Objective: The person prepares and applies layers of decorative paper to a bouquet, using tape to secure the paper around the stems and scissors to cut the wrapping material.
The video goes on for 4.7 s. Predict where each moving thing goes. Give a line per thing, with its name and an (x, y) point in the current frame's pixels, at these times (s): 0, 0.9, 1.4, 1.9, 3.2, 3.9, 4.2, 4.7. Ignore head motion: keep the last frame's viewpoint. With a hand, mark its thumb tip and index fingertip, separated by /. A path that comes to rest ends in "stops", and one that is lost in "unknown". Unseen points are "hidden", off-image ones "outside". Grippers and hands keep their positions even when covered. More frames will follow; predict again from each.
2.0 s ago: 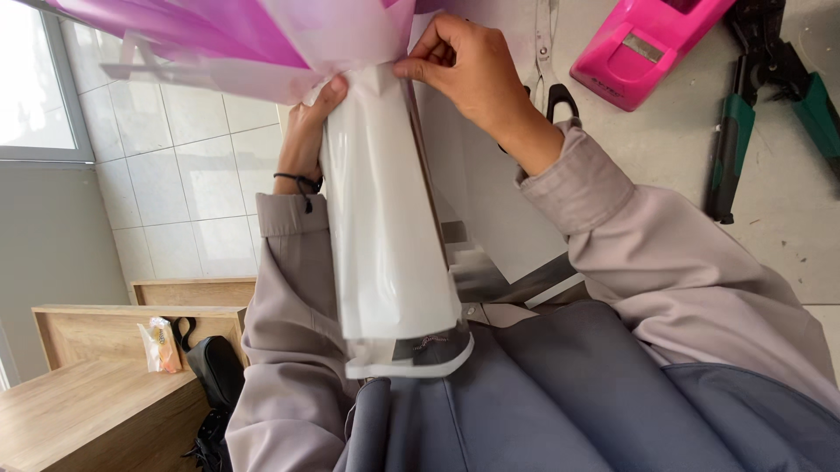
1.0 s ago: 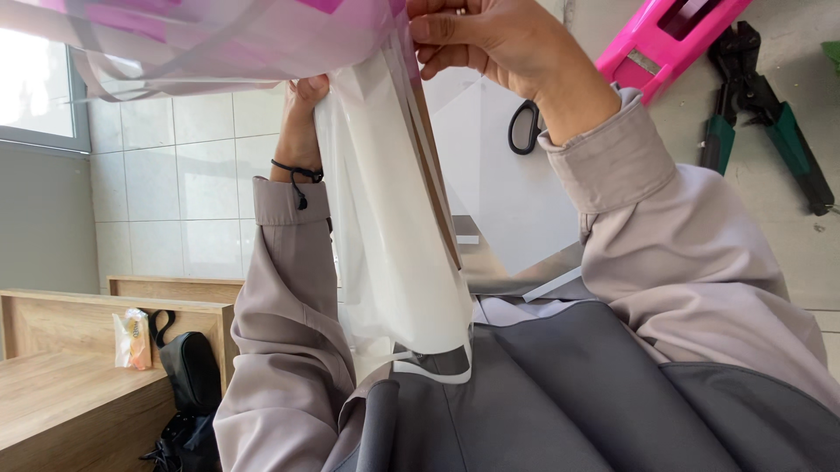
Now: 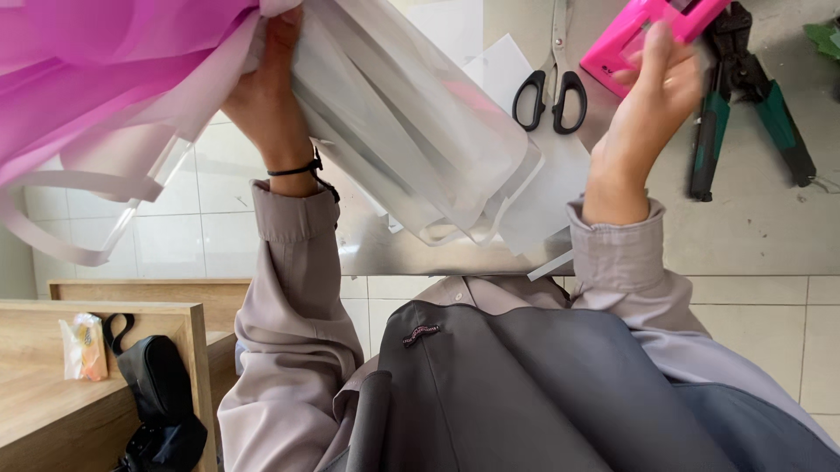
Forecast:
bouquet wrapped in pink and white paper: (256, 39) (303, 52) (312, 53) (322, 42) (222, 118) (434, 108) (451, 107) (411, 23)
translucent white wrapping sheet: (545, 170) (545, 170) (545, 170) (545, 170) (545, 170) (716, 93) (695, 108) (478, 144)
left hand: (287, 12)/(239, 2) (351, 48)/(316, 23) (364, 51)/(324, 20) (378, 50)/(341, 11) (210, 100)/(202, 115) (390, 61)/(388, 72) (404, 103)/(414, 126) (337, 254)/(345, 158)
right hand: (663, 30)/(650, 42) (388, 53)/(407, 43) (447, 11)/(449, 27) (455, 60)/(424, 42) (493, 222)/(511, 175) (702, 160)/(726, 104) (727, 129)/(750, 90) (492, 137)/(520, 84)

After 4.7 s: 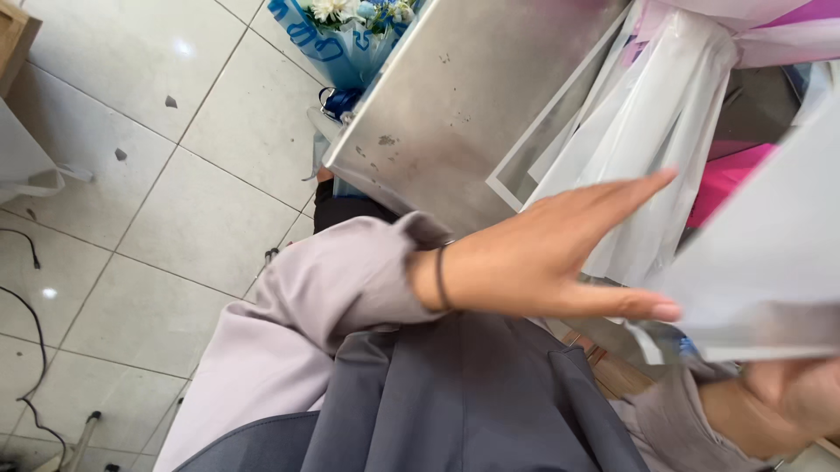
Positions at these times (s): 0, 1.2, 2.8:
translucent white wrapping sheet: (768, 256) outside outside
left hand: (656, 324)/(679, 165) (839, 255)/outside outside
right hand: outside (822, 281)/(818, 248) outside

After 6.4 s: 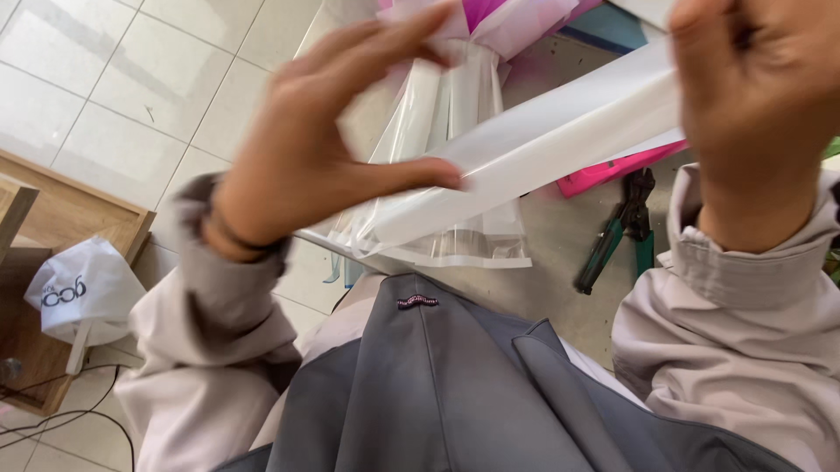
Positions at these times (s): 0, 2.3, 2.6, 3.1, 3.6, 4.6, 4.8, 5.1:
bouquet wrapped in pink and white paper: (470, 52) outside outside outside (242, 22) outside outside outside
translucent white wrapping sheet: (551, 144) (649, 161) (593, 144) (603, 194) (593, 217) (590, 185) (576, 183) (565, 170)
left hand: (468, 190)/(440, 10) outside (519, 9)/(507, 18) (532, 101)/(550, 29) (554, 67)/(550, 8) (569, 68)/outside (574, 45)/outside (564, 40)/(537, 19)
right hand: outside/(736, 72) (695, 143)/(681, 154) (598, 60)/(624, 114) (611, 111)/(617, 95) (578, 114)/(670, 182) (649, 40)/(637, 66) (648, 41)/(637, 72) (637, 41)/(626, 73)

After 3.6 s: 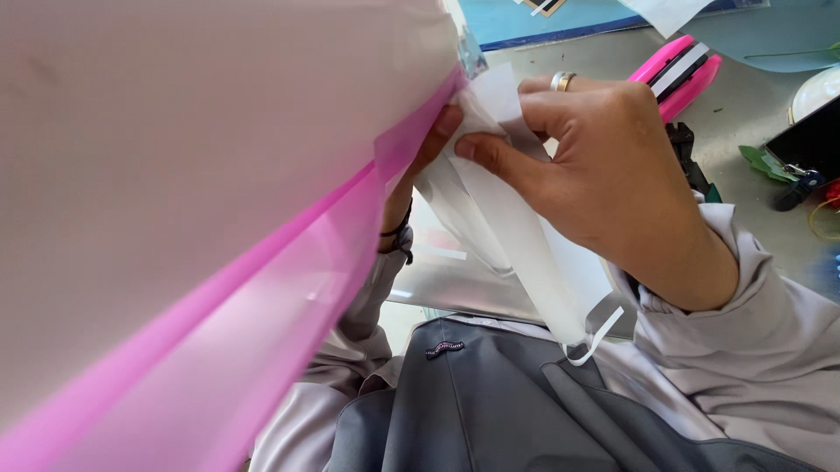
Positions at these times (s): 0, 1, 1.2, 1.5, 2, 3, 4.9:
bouquet wrapped in pink and white paper: (223, 184) (251, 133) (243, 143) (244, 151) (238, 142) (212, 168) (246, 145)
translucent white wrapping sheet: (525, 216) (492, 196) (485, 197) (467, 192) (432, 213) (425, 218) (435, 207)
left hand: (443, 112)/(426, 72) (426, 121)/(406, 73) (431, 100)/(406, 71) (419, 102)/(401, 93) (357, 136)/(359, 123) (320, 174)/(319, 164) (376, 124)/(400, 89)
right hand: (460, 145)/(560, 167) (452, 86)/(469, 99) (454, 86)/(476, 101) (443, 90)/(464, 107) (439, 123)/(435, 98) (602, 114)/(591, 110) (398, 142)/(417, 114)

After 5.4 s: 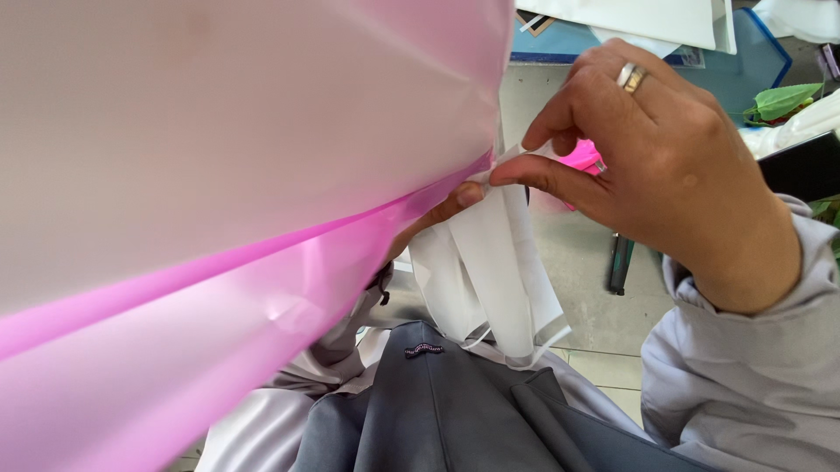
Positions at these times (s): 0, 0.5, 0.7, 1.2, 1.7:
bouquet wrapped in pink and white paper: (249, 184) (278, 136) (305, 126) (326, 125) (306, 143)
translucent white wrapping sheet: (496, 262) (504, 293) (530, 303) (569, 283) (573, 298)
left hand: (469, 192)/(467, 171) (466, 213)/(471, 176) (492, 195)/(497, 140) (508, 182)/(493, 117) (479, 197)/(475, 135)
right hand: (494, 180)/(556, 136) (575, 190)/(582, 160) (546, 246)/(528, 186) (562, 236)/(539, 149) (545, 228)/(535, 191)

